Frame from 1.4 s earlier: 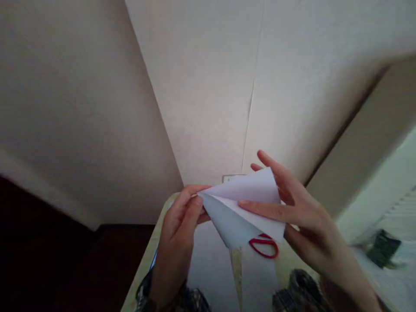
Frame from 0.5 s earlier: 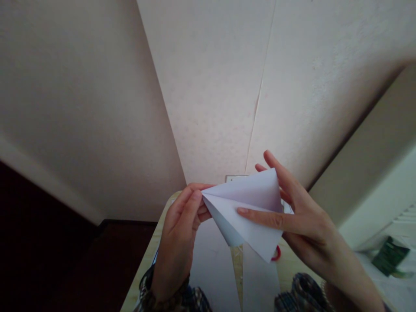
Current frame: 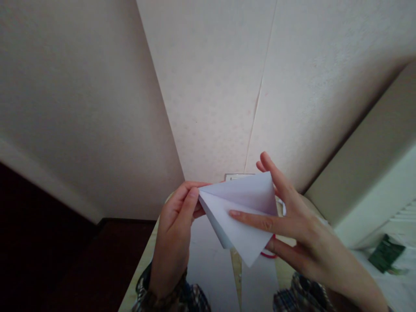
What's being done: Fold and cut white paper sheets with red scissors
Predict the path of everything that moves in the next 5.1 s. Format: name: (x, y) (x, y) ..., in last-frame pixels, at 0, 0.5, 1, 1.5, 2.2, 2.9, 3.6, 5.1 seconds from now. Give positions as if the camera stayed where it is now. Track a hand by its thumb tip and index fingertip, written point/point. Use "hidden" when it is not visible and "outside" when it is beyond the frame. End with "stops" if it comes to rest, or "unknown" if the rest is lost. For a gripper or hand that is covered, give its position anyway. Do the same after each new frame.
folded white paper: (242, 214) (249, 237) (248, 224) (260, 211) (256, 207) (255, 221) (251, 223) (257, 234)
left hand: (200, 184)/(211, 190) (226, 198)/(244, 204) (245, 212)/(264, 204) (240, 213)/(230, 197) (232, 201)/(226, 199) (220, 206)/(220, 214) (227, 208)/(223, 219) (246, 214)/(256, 213)
right hand: (254, 236)/(232, 215) (239, 222)/(244, 211) (238, 223)/(245, 226) (265, 198)/(265, 203) (266, 193)/(264, 199) (294, 209)/(298, 216) (296, 199)/(305, 201) (258, 211)/(264, 224)

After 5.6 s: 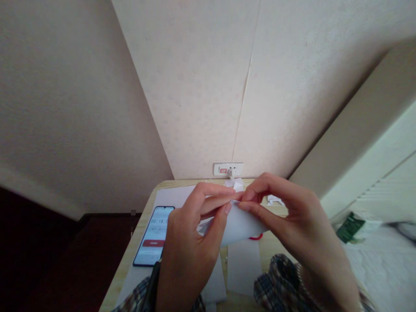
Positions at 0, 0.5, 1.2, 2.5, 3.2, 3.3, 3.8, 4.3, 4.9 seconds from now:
folded white paper: (239, 222) (241, 220) (237, 213) (235, 217) (235, 222) (236, 220) (238, 218) (235, 223) (239, 212)
left hand: (227, 204)/(235, 198) (231, 204)/(235, 193) (225, 200)/(230, 195) (220, 201)/(229, 212) (219, 198)/(227, 209) (218, 198)/(227, 210) (221, 201)/(229, 210) (222, 209)/(229, 219) (212, 199)/(219, 211)
right hand: (239, 199)/(244, 209) (239, 196)/(247, 207) (243, 196)/(252, 208) (240, 199)/(261, 218) (243, 201)/(257, 224) (242, 202)/(258, 227) (241, 205)/(244, 214) (247, 206)/(249, 222) (259, 193)/(270, 206)

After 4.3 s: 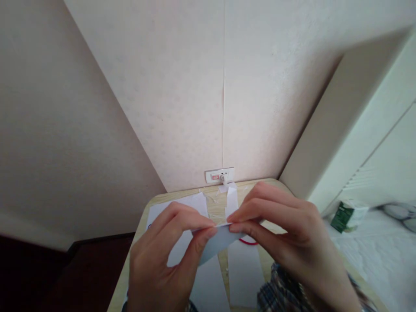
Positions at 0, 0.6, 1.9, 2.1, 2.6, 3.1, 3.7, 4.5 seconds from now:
folded white paper: (221, 239) (224, 226) (236, 240) (239, 255) (229, 235) (220, 228) (224, 228) (227, 211)
left hand: (209, 224)/(215, 235) (197, 215)/(204, 229) (217, 229)/(231, 227) (216, 229)/(228, 231) (208, 222)/(221, 224) (205, 221)/(215, 229) (211, 221)/(220, 231) (190, 209)/(196, 218)
right hand: (232, 218)/(235, 236) (242, 204)/(254, 216) (238, 206)/(249, 223) (234, 209)/(244, 223) (237, 196)/(253, 222) (222, 215)/(230, 222) (229, 217)/(232, 223) (283, 185)/(294, 169)

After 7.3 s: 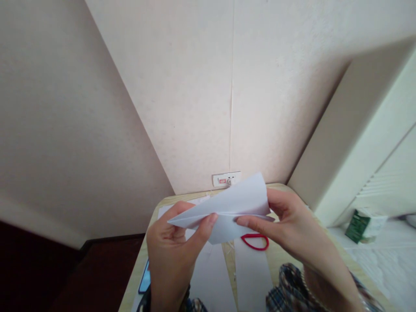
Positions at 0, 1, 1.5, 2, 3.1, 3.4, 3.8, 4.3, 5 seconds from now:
folded white paper: (229, 211) (226, 218) (212, 217) (202, 207) (192, 197) (197, 199) (202, 206) (217, 175) (219, 204)
left hand: (211, 212)/(209, 221) (224, 218)/(207, 211) (212, 217)/(192, 209) (202, 207)/(185, 205) (201, 200)/(184, 190) (179, 196)/(155, 184) (152, 194)/(136, 177) (232, 224)/(199, 176) (212, 210)/(211, 206)
right hand: (233, 217)/(231, 212) (231, 222)/(232, 225) (223, 222)/(221, 219) (228, 213)/(231, 222) (229, 210)/(234, 225) (232, 216)/(240, 232) (239, 216)/(248, 233) (230, 214)/(225, 217) (242, 194)/(247, 184)

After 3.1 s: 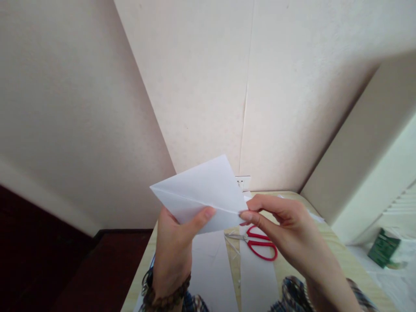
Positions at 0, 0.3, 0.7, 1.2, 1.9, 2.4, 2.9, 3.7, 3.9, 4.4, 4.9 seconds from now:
folded white paper: (203, 196) (208, 198) (213, 206) (230, 176) (230, 205) (235, 199) (234, 205) (233, 212) (246, 231) (262, 256) (252, 263)
left hand: (212, 199)/(196, 188) (191, 194)/(169, 181) (167, 190)/(153, 173) (243, 226)/(212, 176) (223, 210)/(221, 207) (207, 198)/(206, 191) (215, 203)/(209, 200) (206, 202)/(207, 197) (211, 213)/(213, 212) (215, 236)/(225, 235) unknown
right hand: (240, 212)/(243, 228) (242, 218)/(250, 235) (249, 219)/(259, 238) (241, 216)/(236, 219) (254, 197)/(259, 188) (270, 196)/(270, 204) (260, 206)/(256, 212) (265, 209)/(258, 204) (279, 206)/(269, 208) (294, 209)/(280, 221) (289, 220)/(263, 234)

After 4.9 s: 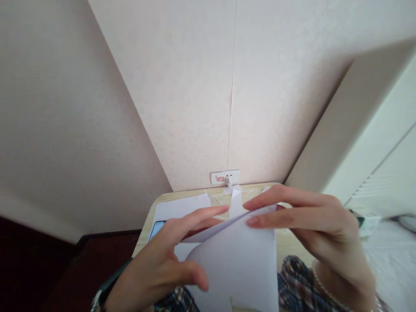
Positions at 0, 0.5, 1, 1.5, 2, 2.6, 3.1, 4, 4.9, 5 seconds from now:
folded white paper: (237, 256) (234, 225) (239, 228) (215, 194) (213, 212) (208, 229) (205, 216) (231, 206) (243, 206) (242, 207)
right hand: (272, 210)/(248, 227) (255, 190)/(253, 179) (259, 185)/(259, 196) (238, 203)/(236, 208) (239, 205)/(236, 218) (231, 219)/(234, 234) (236, 201)/(248, 204) (252, 193)/(253, 198) (261, 190)/(264, 192) (260, 191)/(263, 193)

